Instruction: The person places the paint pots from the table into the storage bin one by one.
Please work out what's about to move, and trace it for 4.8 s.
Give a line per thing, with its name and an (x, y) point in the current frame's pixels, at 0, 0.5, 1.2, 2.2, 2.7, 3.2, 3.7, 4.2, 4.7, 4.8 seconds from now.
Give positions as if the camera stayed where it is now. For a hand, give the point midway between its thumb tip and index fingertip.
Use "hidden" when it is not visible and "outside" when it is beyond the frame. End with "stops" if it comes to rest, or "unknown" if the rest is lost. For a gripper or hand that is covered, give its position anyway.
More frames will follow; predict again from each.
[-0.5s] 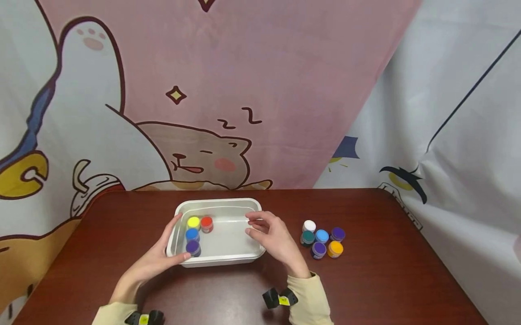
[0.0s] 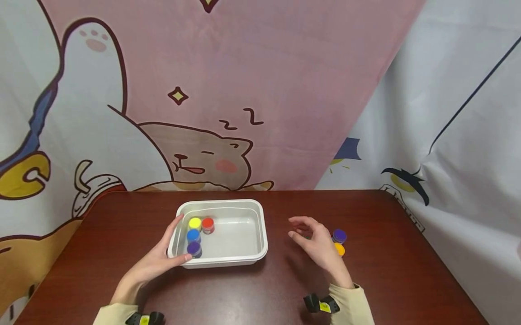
dark purple paint pot: (339, 237) (339, 237) (339, 237) (331, 230) (308, 227) (282, 223) (256, 224) (231, 232) (212, 233) (210, 233)
right hand: (295, 228) (336, 233) (343, 236) (336, 228) (312, 226) (286, 223) (260, 225) (235, 232) (214, 233) (210, 234)

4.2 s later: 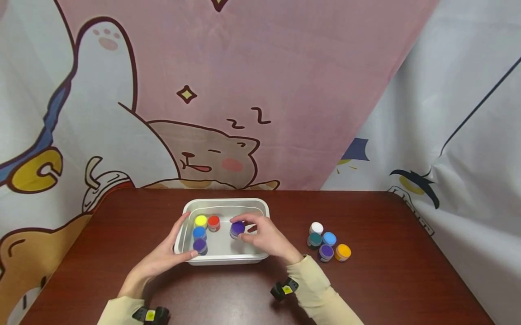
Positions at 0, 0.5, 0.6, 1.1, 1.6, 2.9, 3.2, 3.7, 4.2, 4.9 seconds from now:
dark purple paint pot: (237, 230) (218, 231) (216, 231) (216, 232) (215, 234) stops
right hand: (241, 230) (219, 231) (216, 232) (217, 233) (219, 236) (225, 232) (233, 239) (257, 241) (280, 239) (321, 241)

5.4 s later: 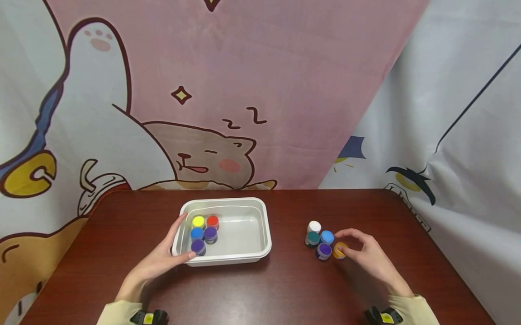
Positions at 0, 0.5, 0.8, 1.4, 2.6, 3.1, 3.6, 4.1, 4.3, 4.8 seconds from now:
orange paint pot: (339, 251) (340, 251) (340, 250) (345, 245) (310, 232) (286, 225) (263, 225) (243, 229) (233, 231) (214, 237)
right hand: (343, 242) (346, 247) (345, 248) (351, 241) (316, 228) (292, 223) (269, 224) (248, 228) (239, 230) (217, 237)

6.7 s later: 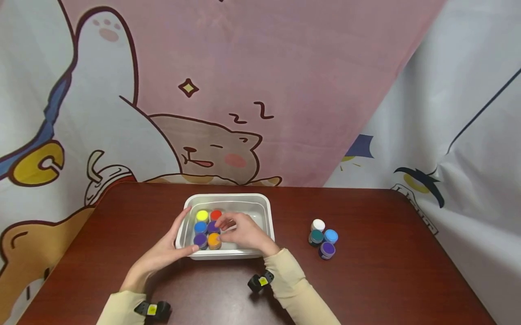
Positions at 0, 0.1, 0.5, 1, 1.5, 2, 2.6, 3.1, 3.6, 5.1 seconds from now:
purple paint pot: (326, 250) (326, 250) (326, 250) (326, 250) (326, 250) (326, 250) (326, 250) (326, 250) (326, 249) (319, 233)
right hand: (223, 234) (225, 234) (232, 230) (257, 225) (284, 225) (313, 232) (336, 242) (340, 249) (332, 249) (325, 232)

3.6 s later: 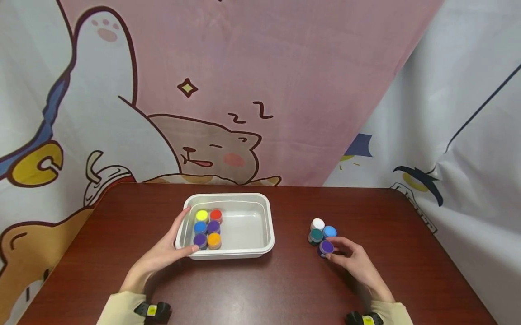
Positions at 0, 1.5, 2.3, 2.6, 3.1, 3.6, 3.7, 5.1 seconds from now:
purple paint pot: (326, 248) (318, 232) (291, 218) (277, 216) (260, 210) (238, 205) (234, 205) (229, 216)
right hand: (332, 248) (325, 231) (297, 218) (284, 214) (267, 209) (244, 204) (240, 205) (234, 216)

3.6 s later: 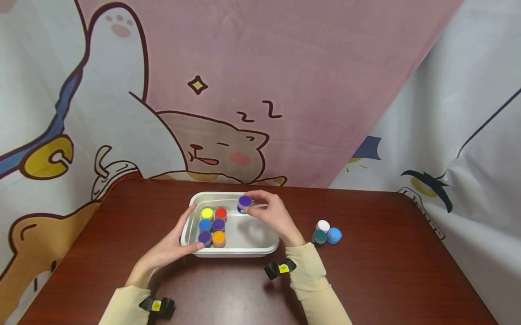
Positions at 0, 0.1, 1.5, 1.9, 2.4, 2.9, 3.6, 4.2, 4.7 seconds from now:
purple paint pot: (244, 204) (240, 204) (234, 214) stops
right hand: (250, 204) (246, 205) (239, 215) (238, 215) (242, 212) (242, 217) (265, 224) (294, 231) (320, 232)

